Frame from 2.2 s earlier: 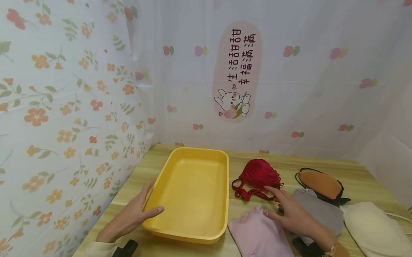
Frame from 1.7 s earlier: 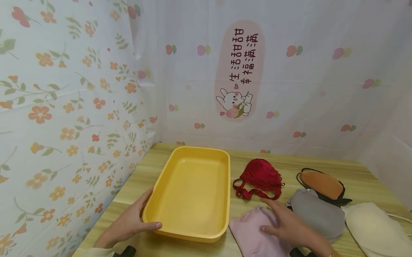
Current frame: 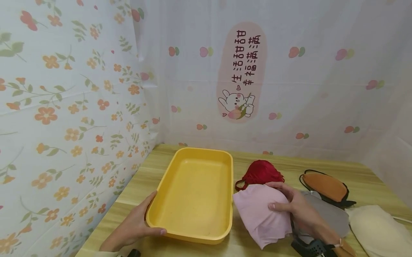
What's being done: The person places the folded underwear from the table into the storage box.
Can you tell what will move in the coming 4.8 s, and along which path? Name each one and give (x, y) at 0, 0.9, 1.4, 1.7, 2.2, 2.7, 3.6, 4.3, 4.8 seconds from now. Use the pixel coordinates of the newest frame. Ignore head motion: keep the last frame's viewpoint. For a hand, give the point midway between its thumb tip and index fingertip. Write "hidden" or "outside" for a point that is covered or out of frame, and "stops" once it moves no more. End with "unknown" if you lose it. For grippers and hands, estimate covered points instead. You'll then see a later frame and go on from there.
pink folded bra: (263, 213) (224, 174) (206, 169) (197, 173) (193, 177) stops
right hand: (268, 195) (232, 160) (215, 157) (206, 161) (202, 169) (202, 169) (217, 160) (258, 163) (272, 168)

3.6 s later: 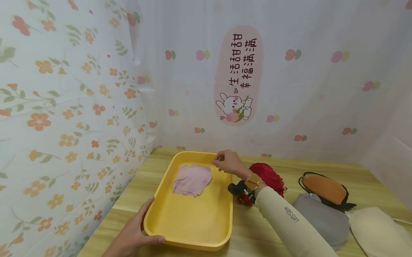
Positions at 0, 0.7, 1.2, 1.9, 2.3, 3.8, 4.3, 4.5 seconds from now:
red lace bra: (267, 177) (267, 177) (261, 181) (260, 183) (261, 183) (255, 169) (248, 159) (245, 154)
right hand: (215, 164) (257, 166) (270, 171) (269, 177) (269, 174) (262, 152) (258, 142) (255, 137)

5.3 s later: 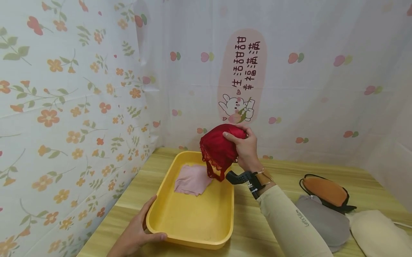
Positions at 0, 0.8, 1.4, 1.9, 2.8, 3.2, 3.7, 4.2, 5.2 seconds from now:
red lace bra: (220, 145) (197, 169) (192, 177) stops
gray folded bra: (325, 222) (325, 222) (325, 222) (325, 222) (325, 222) (325, 222) (325, 222) (325, 222) (313, 222)
right hand: (232, 129) (205, 155) (204, 167) (204, 167) (216, 160) (229, 170) (255, 186) (299, 202) (325, 219)

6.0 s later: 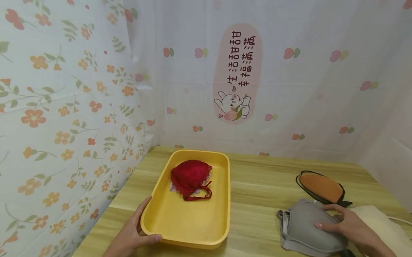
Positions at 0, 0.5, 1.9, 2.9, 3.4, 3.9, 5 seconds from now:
gray folded bra: (312, 228) (314, 228) (283, 193) (233, 176) (203, 204) (196, 210) (192, 214)
right hand: (322, 216) (319, 209) (295, 177) (242, 160) (205, 186) (200, 197) (203, 205)

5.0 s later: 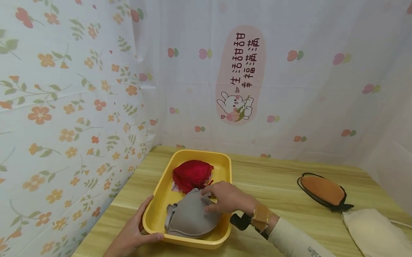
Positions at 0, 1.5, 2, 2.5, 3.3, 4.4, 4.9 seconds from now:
orange bra with black straps: (323, 190) (323, 190) (321, 189) (320, 186) (317, 182) (254, 165) (212, 183)
right hand: (205, 205) (305, 167) (330, 180) unknown

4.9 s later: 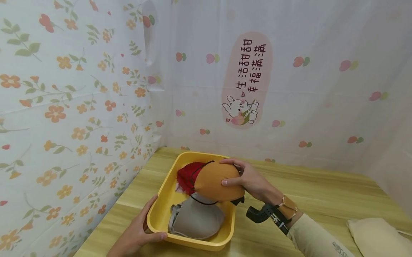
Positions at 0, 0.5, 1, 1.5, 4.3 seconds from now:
orange bra with black straps: (218, 181) (200, 209) (195, 216) stops
right hand: (222, 173) (204, 201) (203, 212) (207, 208) unknown

